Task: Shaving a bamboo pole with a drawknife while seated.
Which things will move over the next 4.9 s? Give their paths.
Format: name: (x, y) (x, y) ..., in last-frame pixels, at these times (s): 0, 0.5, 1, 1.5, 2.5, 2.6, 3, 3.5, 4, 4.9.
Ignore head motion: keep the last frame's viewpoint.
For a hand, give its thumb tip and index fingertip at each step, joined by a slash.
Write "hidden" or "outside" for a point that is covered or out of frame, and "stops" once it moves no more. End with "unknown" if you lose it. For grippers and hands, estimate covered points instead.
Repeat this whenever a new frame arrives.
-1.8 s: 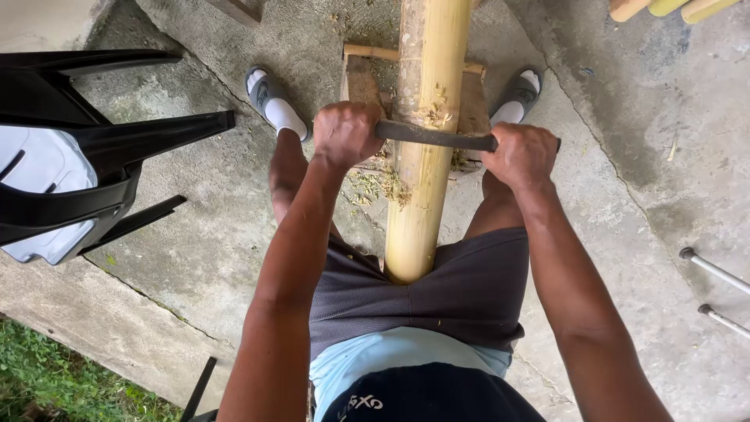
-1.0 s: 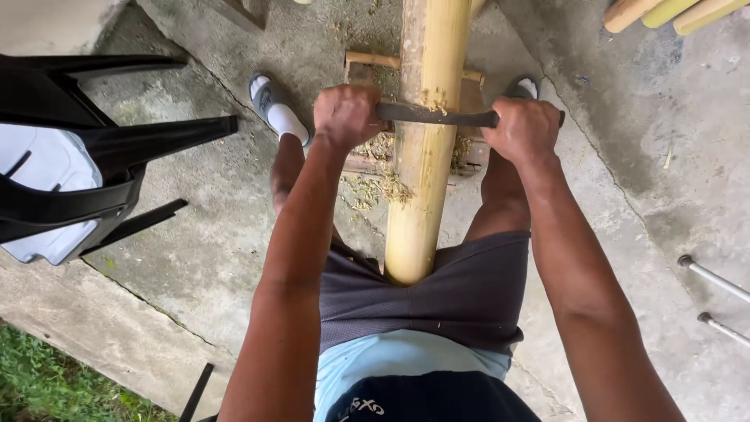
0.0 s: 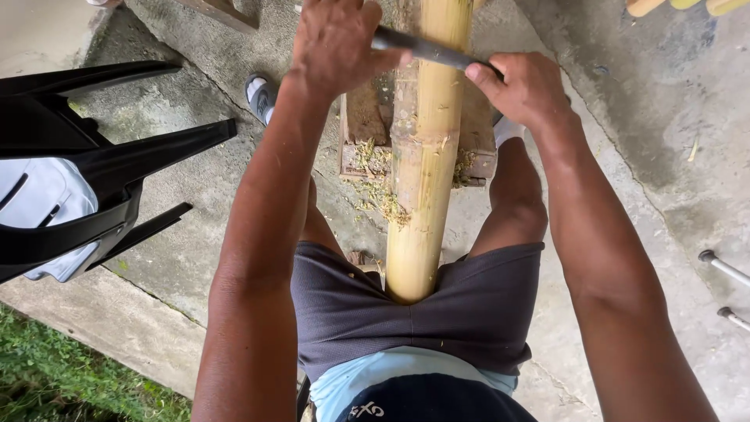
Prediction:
long dark metal knife: (441, 54) (447, 95) (445, 126) (443, 128) (441, 124) (439, 130) (436, 110) (441, 155) (436, 119) (439, 203)
left hand: (394, 69)/(371, 49) (435, 88)/(387, 81) (441, 102)/(397, 80) (444, 106)/(410, 73) (427, 100)/(391, 77) (427, 113)/(394, 80) (421, 107)/(387, 78) (420, 134)/(390, 107) (412, 109)/(383, 83) (412, 206)/(381, 198)
right hand: (470, 73)/(494, 83) (471, 120)/(491, 143) (461, 146)/(472, 163) (456, 150)/(467, 177) (456, 143)/(472, 166) (457, 147)/(471, 157) (457, 148)/(475, 175) (463, 142)/(480, 166) (460, 141)/(484, 161) (464, 207)/(496, 223)

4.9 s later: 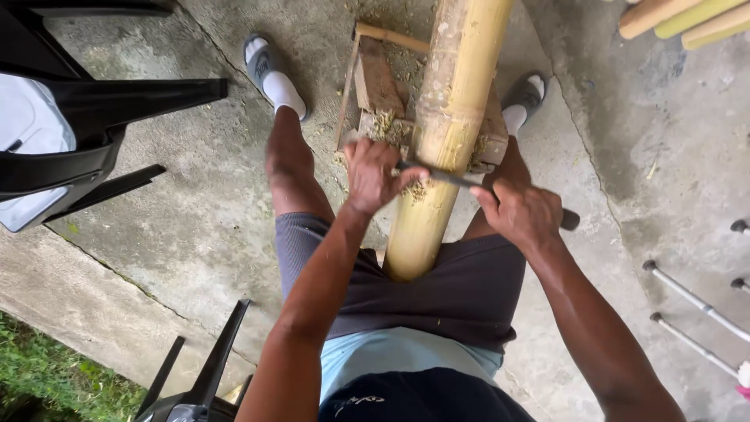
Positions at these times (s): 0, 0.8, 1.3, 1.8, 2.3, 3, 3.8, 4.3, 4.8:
long dark metal knife: (454, 178) (454, 176) (449, 202) (454, 165) (463, 128) (457, 164) (444, 213) (470, 66) (447, 214)
left hand: (430, 177)/(396, 169) (429, 174)/(398, 164) (425, 199)/(393, 192) (430, 163)/(395, 157) (442, 120)/(406, 109) (434, 165)/(400, 157) (421, 210)/(389, 205) (446, 67)/(403, 58) (413, 215)/(383, 210)
right hand: (477, 185)/(504, 203) (476, 185)/(503, 201) (468, 202)/(494, 214) (474, 176)/(498, 191) (478, 141)/(506, 158) (471, 177)/(494, 191) (461, 221)/(486, 232) (492, 84)/(528, 100) (465, 223)/(491, 234)

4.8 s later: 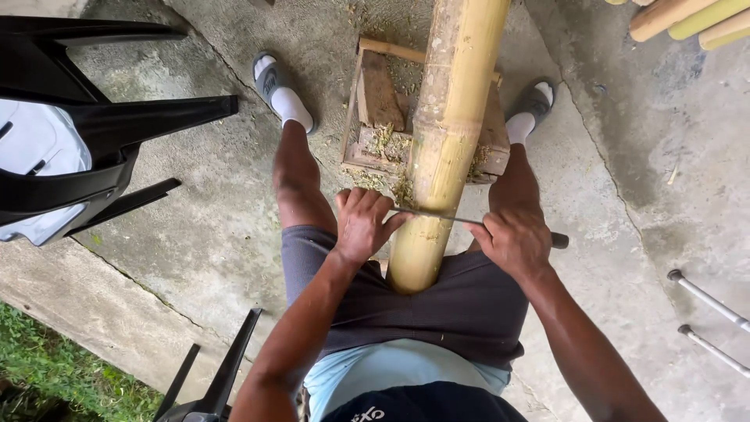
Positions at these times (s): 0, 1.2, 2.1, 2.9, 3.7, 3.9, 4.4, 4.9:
long dark metal knife: (448, 218) (457, 153) (457, 159) (455, 165) (450, 175) (460, 117) (455, 131) (457, 140)
left hand: (412, 218)/(382, 213) (375, 135)/(377, 93) (378, 141)/(385, 97) (377, 131)/(387, 96) (375, 137)/(382, 103) (376, 84)/(386, 40) (378, 94)/(387, 53) (375, 114)/(377, 74)
right hand: (466, 227)/(493, 238) (501, 157)/(518, 153) (493, 155)/(517, 162) (500, 174)/(517, 181) (489, 174)/(506, 183) (496, 130)/(515, 131) (492, 135)/(509, 141) (499, 144)/(517, 149)

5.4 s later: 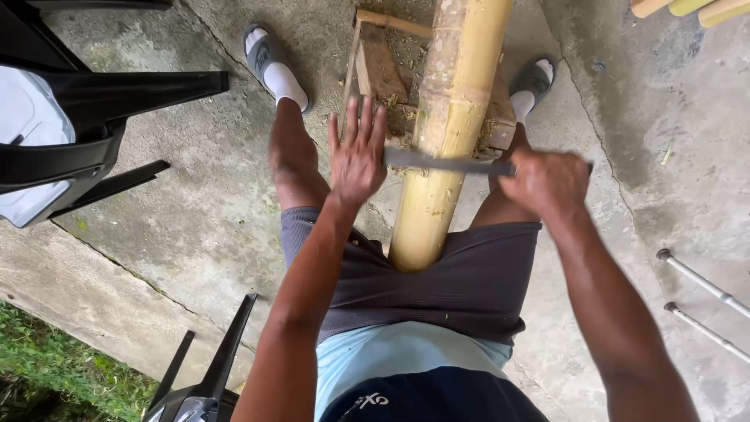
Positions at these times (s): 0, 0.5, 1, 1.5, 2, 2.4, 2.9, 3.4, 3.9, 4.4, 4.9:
long dark metal knife: (459, 165) (460, 199) (468, 110) (475, 118) (462, 177) (459, 198) (474, 87) (455, 206) (474, 95) (461, 155) (509, 35)
thick bamboo pole: (446, 131) (446, 131) (446, 131) (446, 131) (446, 131) (446, 131) (446, 131) (446, 131) (446, 131) (446, 131) (445, 107)
left hand: (376, 148)/(378, 108) (379, 183)/(379, 147) (380, 94)/(377, 50) (385, 100)/(388, 57) (378, 157)/(380, 119) (378, 174)/(383, 137) (382, 64)/(388, 19) (374, 187)/(378, 151) (384, 60)/(392, 12) (371, 124)/(385, 82) (405, 150)/(391, 142)
right hand: (502, 168)/(522, 175) (504, 193)/(525, 200) (521, 109)/(541, 116) (527, 122)/(548, 131) (510, 169)/(525, 181) (502, 190)/(521, 202) (520, 96)/(548, 101) (497, 201)/(515, 210) (528, 101)/(546, 115) (504, 162)/(523, 171) (484, 69)/(496, 83)

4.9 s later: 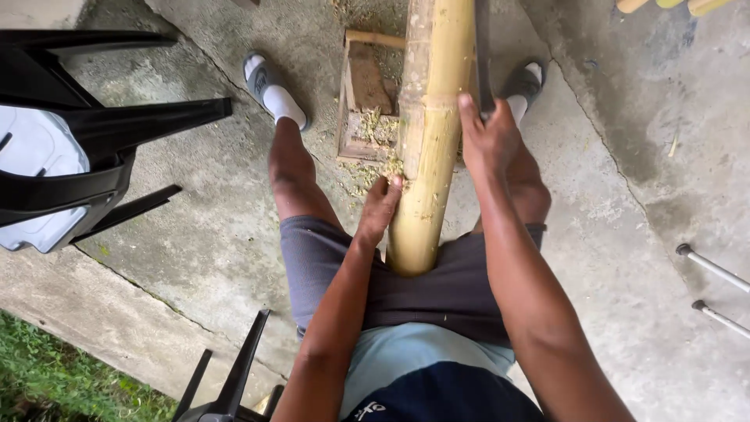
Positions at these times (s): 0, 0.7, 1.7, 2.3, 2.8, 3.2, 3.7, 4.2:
long dark metal knife: (483, 64) (475, 58) (428, 241) (426, 180) (431, 212) (435, 209) (436, 164) (429, 192)
thick bamboo pole: (430, 134) (420, 143) (417, 156) stops
left hand: (397, 176)/(386, 169) (434, 195)/(407, 182) (395, 240)/(368, 218) (377, 161)/(354, 172) (383, 206)/(366, 212) (377, 204)/(369, 202) (372, 146)/(362, 155) (372, 182)/(358, 187)
right hand: (461, 97)/(477, 108) (442, 101)/(450, 97) (464, 240)/(478, 244) (469, 185)/(479, 185) (473, 215)/(485, 216) (473, 216)/(476, 207) (479, 161)/(491, 163) (479, 199)/(485, 195)

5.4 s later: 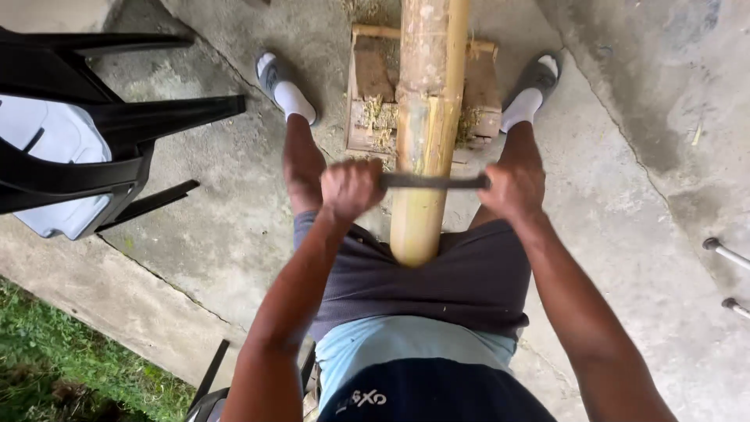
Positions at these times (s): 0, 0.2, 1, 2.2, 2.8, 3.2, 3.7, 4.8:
long dark metal knife: (436, 182) (441, 183) (443, 192) (445, 93) (441, 185) (444, 130) (443, 148) (445, 160)
left hand: (379, 174)/(369, 183) (392, 166)/(372, 180) (385, 188)/(376, 183) (378, 95)/(368, 98) (376, 180)/(370, 178) (384, 117)/(371, 135) (374, 130)/(366, 140) (385, 145)/(375, 157)
right hand: (483, 189)/(483, 182) (486, 191)/(489, 184) (490, 190)/(495, 190) (498, 107)/(508, 103) (491, 179)/(494, 179) (492, 146)/(502, 142) (491, 157)/(501, 152) (494, 168)/(500, 163)

